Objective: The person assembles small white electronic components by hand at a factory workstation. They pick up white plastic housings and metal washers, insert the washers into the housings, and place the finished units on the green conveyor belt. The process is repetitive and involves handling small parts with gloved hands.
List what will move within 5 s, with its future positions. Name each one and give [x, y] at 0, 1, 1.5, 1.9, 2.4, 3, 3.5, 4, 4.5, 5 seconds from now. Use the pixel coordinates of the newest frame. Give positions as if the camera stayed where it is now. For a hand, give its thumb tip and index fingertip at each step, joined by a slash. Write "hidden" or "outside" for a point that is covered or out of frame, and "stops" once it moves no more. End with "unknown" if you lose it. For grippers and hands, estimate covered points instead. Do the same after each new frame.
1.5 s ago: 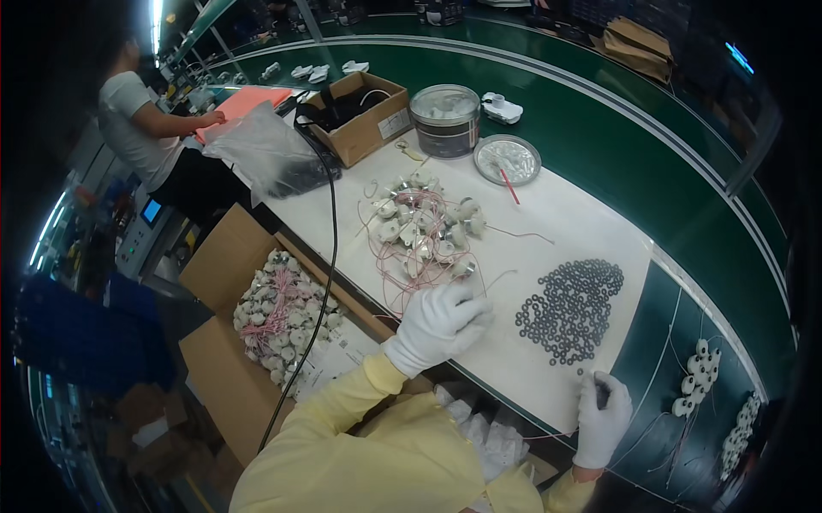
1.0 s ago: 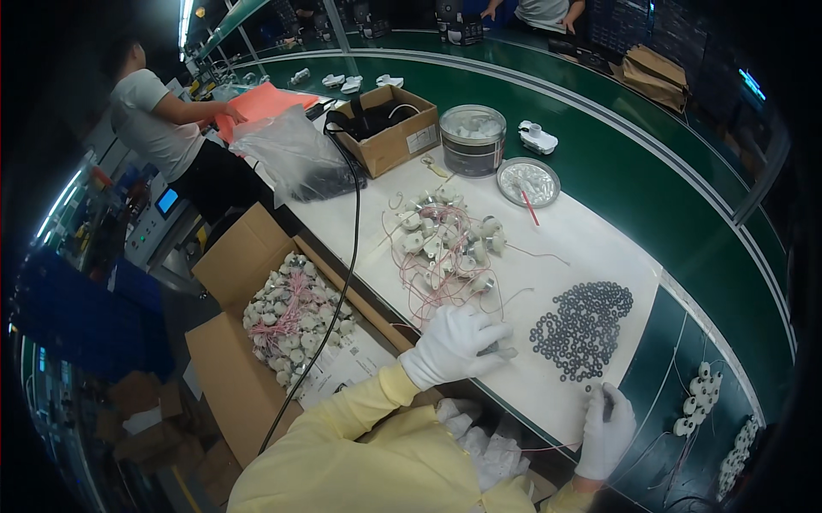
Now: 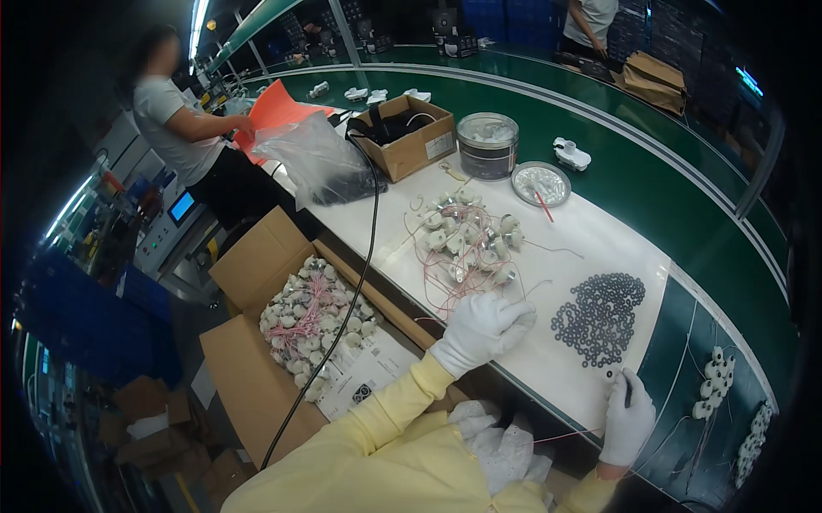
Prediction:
white geared motor with pink wires: [623, 389] [624, 387] [624, 393] [632, 394] [624, 390] [621, 380] [624, 397] [619, 392] [652, 393] [641, 389]
small black washer: [609, 374] [609, 374] [609, 374] [609, 374] [609, 374] [609, 374] [613, 390] [636, 388] [655, 385] hidden
left hand: [525, 325]/[531, 307] [521, 320]/[523, 308] [521, 318]/[520, 311] [520, 319]/[518, 314] [523, 328]/[521, 316] [525, 339]/[524, 320] [527, 342]/[526, 321] [512, 342]/[518, 322] [514, 331]/[517, 319] [505, 314]/[510, 309]
right hand: [620, 380]/[623, 375] [622, 378]/[627, 372] [620, 384]/[627, 381] [631, 392]/[639, 377] [622, 395]/[630, 377] [622, 389]/[624, 369] [628, 410]/[623, 393] [622, 406]/[618, 391] [645, 426]/[639, 407] [634, 394]/[640, 393]

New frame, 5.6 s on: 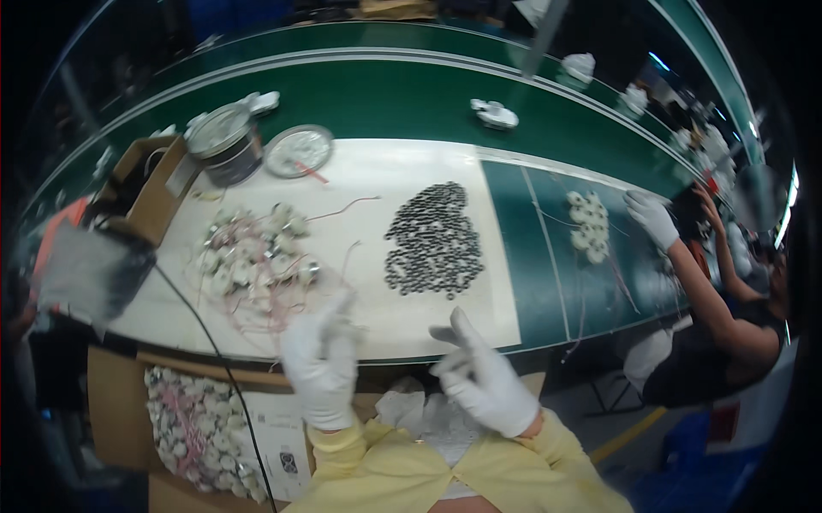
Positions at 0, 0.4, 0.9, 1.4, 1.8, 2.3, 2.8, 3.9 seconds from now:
white geared motor with pink wires: hidden [470, 356] [586, 297] [554, 302] [552, 304] [543, 308] [554, 306] hidden
white geared motor with pink wires: hidden hidden hidden hidden [276, 214] [275, 214] [127, 187] hidden
left hand: [341, 320]/[339, 293] [466, 370]/[469, 323] [363, 294]/[353, 270] [293, 204]/[272, 200] [294, 234]/[278, 211] [287, 224]/[273, 203] [97, 183]/[116, 190] [269, 329]/[261, 317]
right hand: [440, 380]/[452, 312] [472, 358]/[455, 306] [603, 289]/[569, 265] [575, 288]/[535, 267] [568, 284]/[524, 271] [552, 310]/[541, 272] [576, 308]/[547, 274] [493, 325]/[492, 286]

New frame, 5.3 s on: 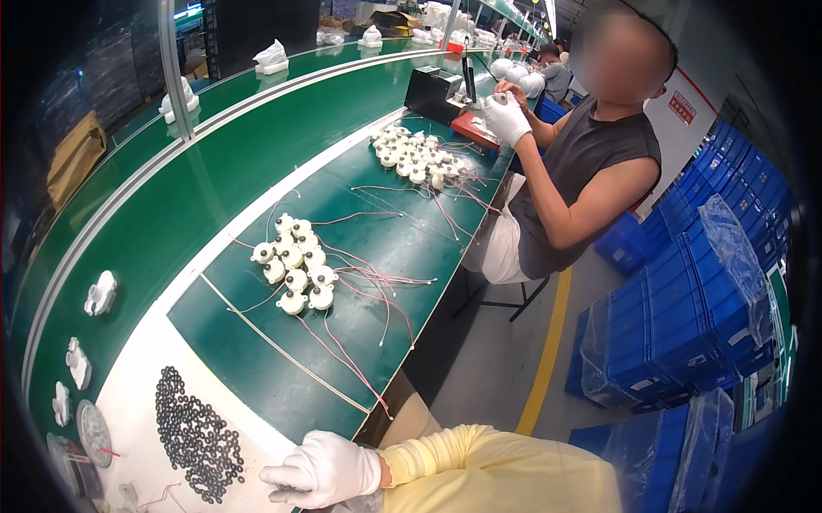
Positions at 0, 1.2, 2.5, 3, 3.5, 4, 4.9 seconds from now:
white geared motor with pink wires: hidden hidden hidden hidden hidden [252, 413] [230, 433]
right hand: [279, 492]/[279, 475] [279, 495]/[279, 475] [282, 494]/[276, 474] [282, 495]/[276, 475] [294, 489]/[283, 477] [269, 401]/[256, 385] [260, 409]/[235, 418]

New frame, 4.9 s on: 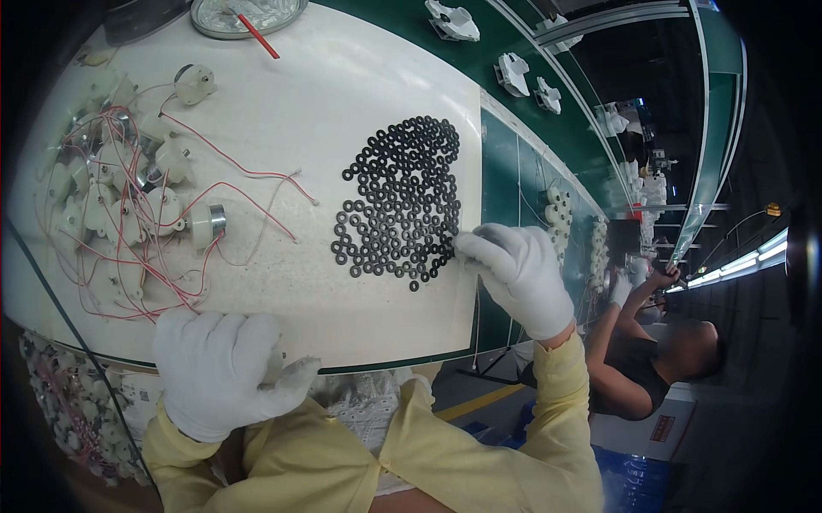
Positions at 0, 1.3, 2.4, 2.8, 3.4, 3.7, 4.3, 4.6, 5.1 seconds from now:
white geared motor with pink wires: [467, 251] [516, 268] [548, 260] stops
white geared motor with pink wires: [276, 359] hidden [528, 322] [505, 283] [484, 279] [474, 270] [464, 259] [459, 255] [477, 276]
white geared motor with pink wires: [207, 224] hidden [197, 219] [216, 239] [244, 266] [266, 262] [275, 275] [272, 272] [267, 277]
small black washer: hidden hidden hidden hidden hidden hidden [455, 246] [451, 242] [467, 272]
left hand: [285, 358]/[257, 333] [252, 307]/[232, 307] [198, 210]/[185, 194] [238, 239]/[236, 211] [241, 266]/[244, 219] [253, 263]/[251, 228] [280, 285]/[258, 250] [278, 283]/[257, 252] [286, 282]/[257, 255]
right hand: [476, 261]/[464, 242] [513, 263]/[519, 254] [479, 311]/[493, 273] [500, 272]/[491, 241] [482, 265]/[479, 253] [479, 266]/[476, 244] [470, 263]/[470, 240] [470, 257]/[463, 242] [484, 276]/[481, 263]

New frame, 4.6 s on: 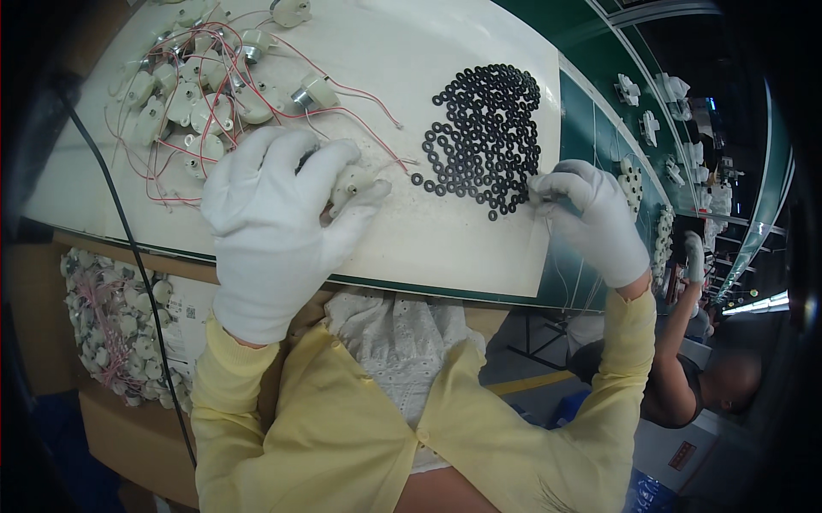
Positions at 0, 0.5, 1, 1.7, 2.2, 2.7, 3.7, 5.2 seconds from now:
white geared motor with pink wires: [538, 190] [551, 218] [552, 218] [569, 198] [578, 231] [599, 239] [628, 254] [628, 254]
white geared motor with pink wires: [352, 186] [349, 189] [350, 188] [352, 186] [332, 183] [289, 195] [500, 377] [556, 228]
small black washer: [528, 187] [540, 221] [544, 219] [559, 221] [571, 223] [592, 231] [630, 247] [630, 247]
left hand: [359, 192]/[344, 156] [367, 191]/[343, 158] [358, 192]/[343, 156] [359, 193]/[341, 154] [328, 188]/[323, 152] [295, 181]/[284, 151] [481, 393]/[506, 285] unknown
right hand: [546, 205]/[540, 187] [557, 229]/[555, 213] [556, 232]/[559, 216] [573, 223]/[559, 197] [564, 235]/[590, 208] [589, 258]/[606, 230] [454, 368]/[506, 326] [526, 230]/[555, 208]

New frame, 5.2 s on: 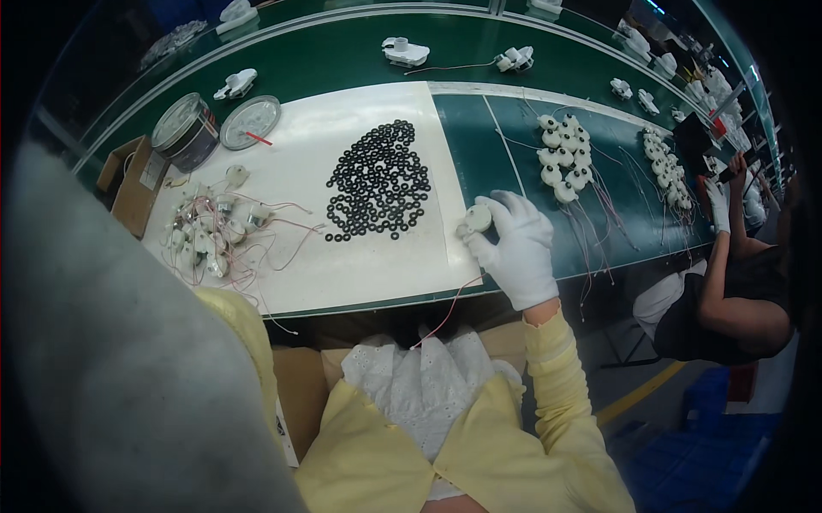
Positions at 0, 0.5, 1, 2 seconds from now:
white geared motor with pink wires: [478, 218] [483, 231] [484, 219] [507, 211]
right hand: [463, 236]/[480, 203] [468, 236]/[487, 211] [458, 233]/[487, 183] outside

